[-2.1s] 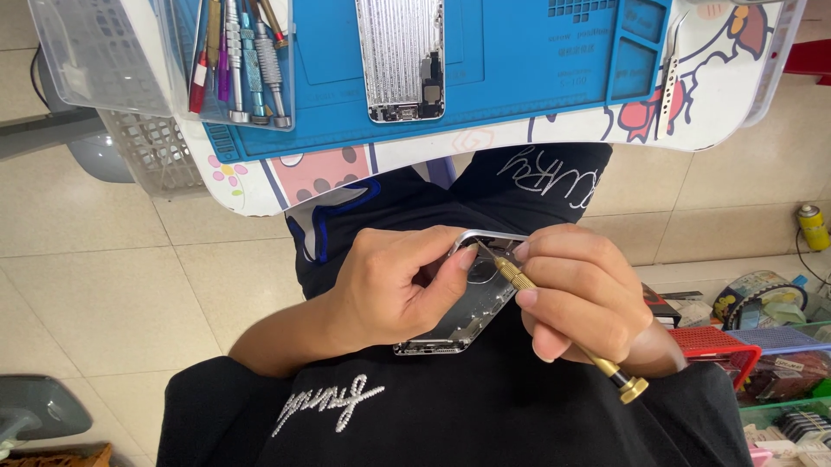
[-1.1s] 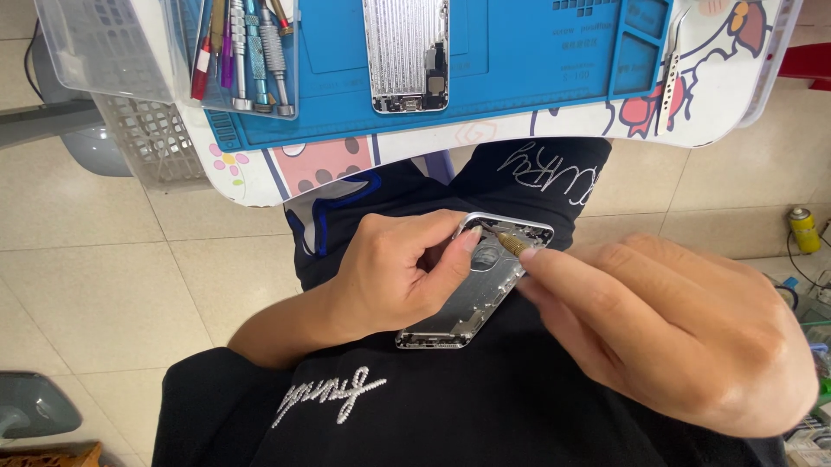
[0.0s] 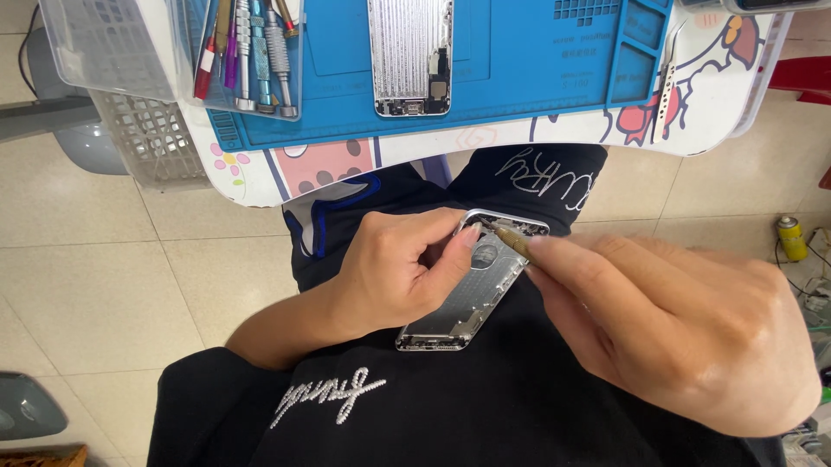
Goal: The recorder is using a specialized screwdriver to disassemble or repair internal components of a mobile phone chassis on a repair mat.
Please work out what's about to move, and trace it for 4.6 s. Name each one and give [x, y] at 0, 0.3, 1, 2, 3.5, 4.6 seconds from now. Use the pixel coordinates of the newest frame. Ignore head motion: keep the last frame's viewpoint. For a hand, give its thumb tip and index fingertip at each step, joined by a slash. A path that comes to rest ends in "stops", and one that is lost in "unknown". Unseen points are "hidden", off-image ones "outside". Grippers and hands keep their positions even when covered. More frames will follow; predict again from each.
gold precision screwdriver: [522, 244] [533, 246] [646, 154] [624, 61] outside outside
silver phone chassis: [474, 280] [473, 277] [478, 231] [522, 139] [515, 105] [521, 93]
left hand: [474, 232]/[461, 252] [478, 229]/[458, 250] [473, 175]/[454, 202] [491, 133]/[499, 117] [492, 203]/[493, 167] [493, 190]/[490, 167]
right hand: [538, 289]/[544, 244] [534, 281]/[542, 238] [607, 155]/[616, 146] [555, 98]/[588, 100] outside outside

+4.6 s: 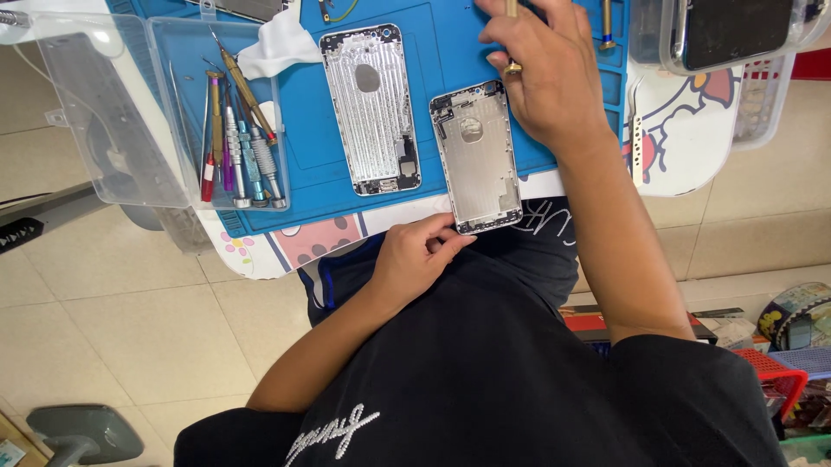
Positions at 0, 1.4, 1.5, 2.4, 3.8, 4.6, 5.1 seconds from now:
gold precision screwdriver: [512, 18] [528, 40] [547, 39] [545, 261] [557, 295] [571, 308] [568, 313]
left hand: [469, 240]/[466, 217] [443, 250]/[440, 225] [441, 248]/[438, 226] [465, 283]/[455, 268] [470, 299]/[463, 283] [484, 327]/[472, 304] [485, 328]/[469, 306]
right hand: [499, 51]/[493, 43] [532, 55]/[511, 36] [542, 50]/[518, 32] [617, 266]/[545, 255] [627, 315]/[549, 289] [650, 322]/[565, 309] [607, 337]/[556, 304]

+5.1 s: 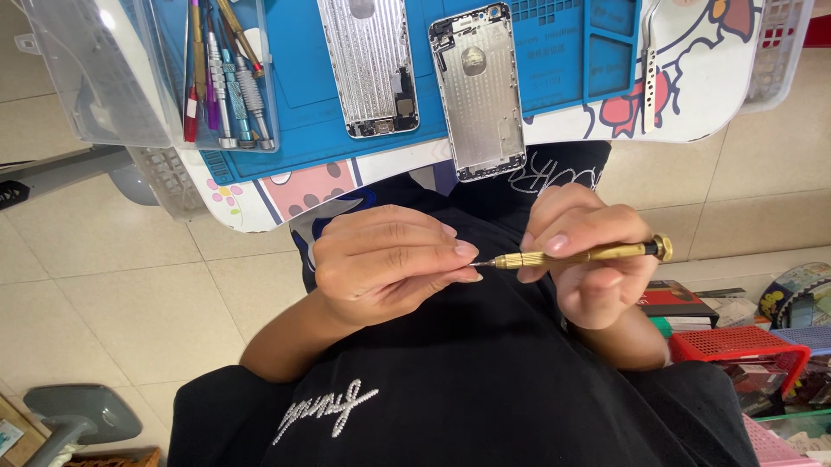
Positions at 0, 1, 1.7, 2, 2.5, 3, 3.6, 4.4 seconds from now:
gold precision screwdriver: [574, 256] [578, 249] [589, 28] [526, 7] [515, 22] [504, 26] [475, 38] [471, 38]
silver phone chassis: [478, 92] [478, 92] [478, 92] [478, 92] [472, 88] [472, 91] [482, 103] [493, 118]
left hand: [481, 274]/[465, 247] [489, 283]/[474, 252] [450, 131]/[441, 76] [458, 112]/[436, 42] [455, 103]/[442, 40] [457, 103]/[443, 36] [461, 108]/[443, 41] [466, 118]/[448, 49]
right hand: [616, 278]/[560, 247] [571, 253]/[546, 241] [561, 30]/[558, 31] [503, 6]/[498, 7] [476, 21]/[483, 22] [468, 19]/[476, 23] [462, 46]/[450, 8] [459, 44]/[479, 24]

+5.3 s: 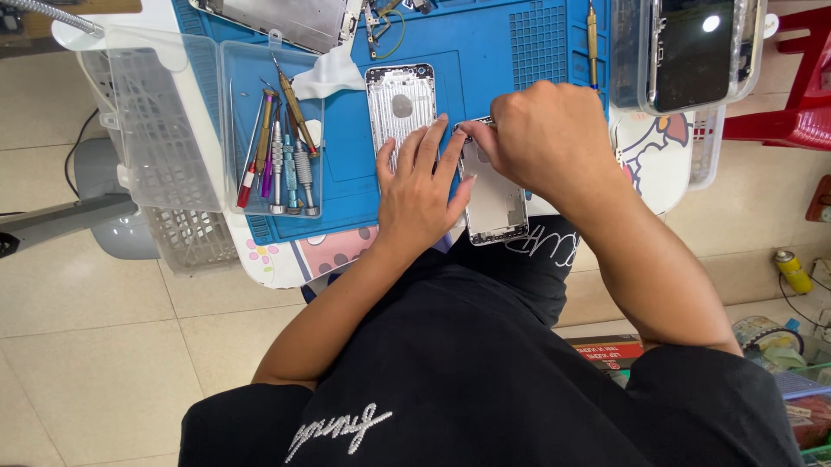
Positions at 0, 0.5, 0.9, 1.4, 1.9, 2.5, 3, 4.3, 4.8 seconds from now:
gold precision screwdriver: [486, 121] [484, 126] [548, 75] [526, 85] [530, 135] [513, 157] [508, 158] [511, 152] [508, 159]
left hand: [469, 183]/[458, 133] [470, 181]/[459, 132] [468, 181]/[459, 131] [470, 181]/[460, 127] [452, 175]/[440, 147] [458, 182]/[449, 169] [457, 182]/[449, 175] stops
right hand: [473, 131]/[506, 125] [478, 132]/[495, 121] [527, 82]/[530, 75] [522, 83]/[524, 72] [532, 129]/[524, 129] [516, 150]/[507, 151] [511, 151]/[500, 153] stops

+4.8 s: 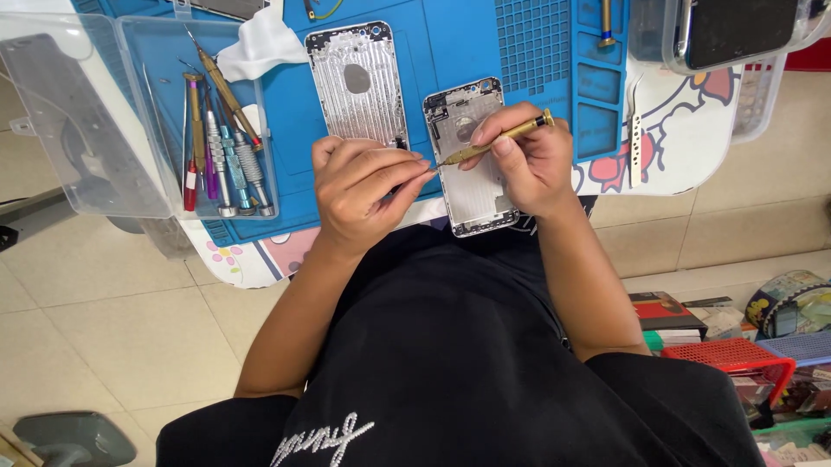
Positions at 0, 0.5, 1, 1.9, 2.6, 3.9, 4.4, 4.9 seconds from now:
gold precision screwdriver: [495, 141] [498, 140] [501, 108] [493, 108] [481, 125] [451, 118] [511, 122] [502, 131]
left hand: [433, 171]/[422, 169] [439, 185]/[420, 159] [441, 173]/[418, 116] [444, 173]/[420, 113] [445, 170]/[421, 110] [443, 175]/[417, 119] [437, 166]/[421, 141] [439, 161]/[426, 151]
right hand: [496, 137]/[483, 137] [498, 136]/[484, 137] [494, 107]/[496, 101] [475, 107]/[476, 102] [451, 121]/[464, 113] [452, 129]/[443, 121] [502, 117]/[512, 113] [486, 133]/[500, 119]

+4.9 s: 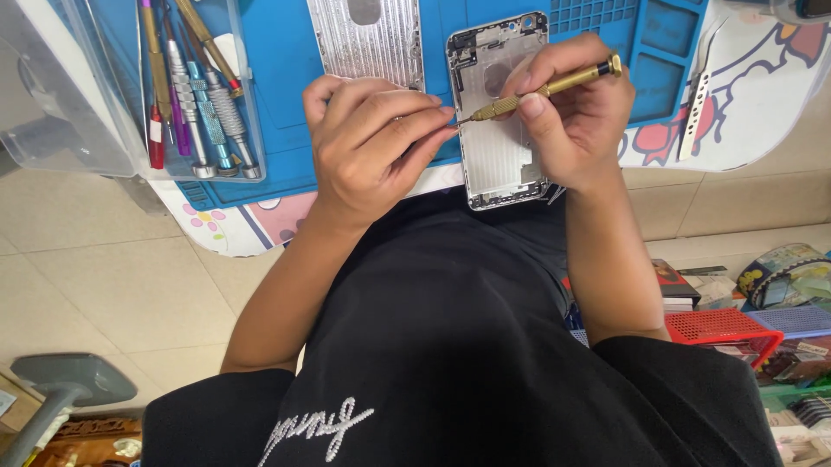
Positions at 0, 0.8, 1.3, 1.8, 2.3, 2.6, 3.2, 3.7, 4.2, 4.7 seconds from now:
gold precision screwdriver: [541, 92] [539, 93] [539, 94] [558, 69] [548, 78] [545, 83] [501, 68] [485, 60] hidden hidden
silver phone chassis: [501, 113] [501, 113] [501, 113] [501, 113] [502, 111] [501, 111] [500, 121] [501, 130] stops
left hand: [458, 128]/[444, 116] [459, 130]/[444, 124] [463, 142]/[443, 115] [466, 129]/[439, 46] [471, 129]/[445, 45] [472, 128]/[445, 44] [468, 133]/[444, 47] [460, 142]/[436, 61] stops
right hand: [521, 95]/[539, 75] [523, 94]/[536, 76] [522, 93]/[532, 77] [541, 68]/[551, 52] [519, 73]/[531, 61] [513, 73]/[525, 62] [501, 82]/[495, 65] [483, 87]/[491, 78] [478, 90]/[500, 82] [474, 91]/[511, 79]

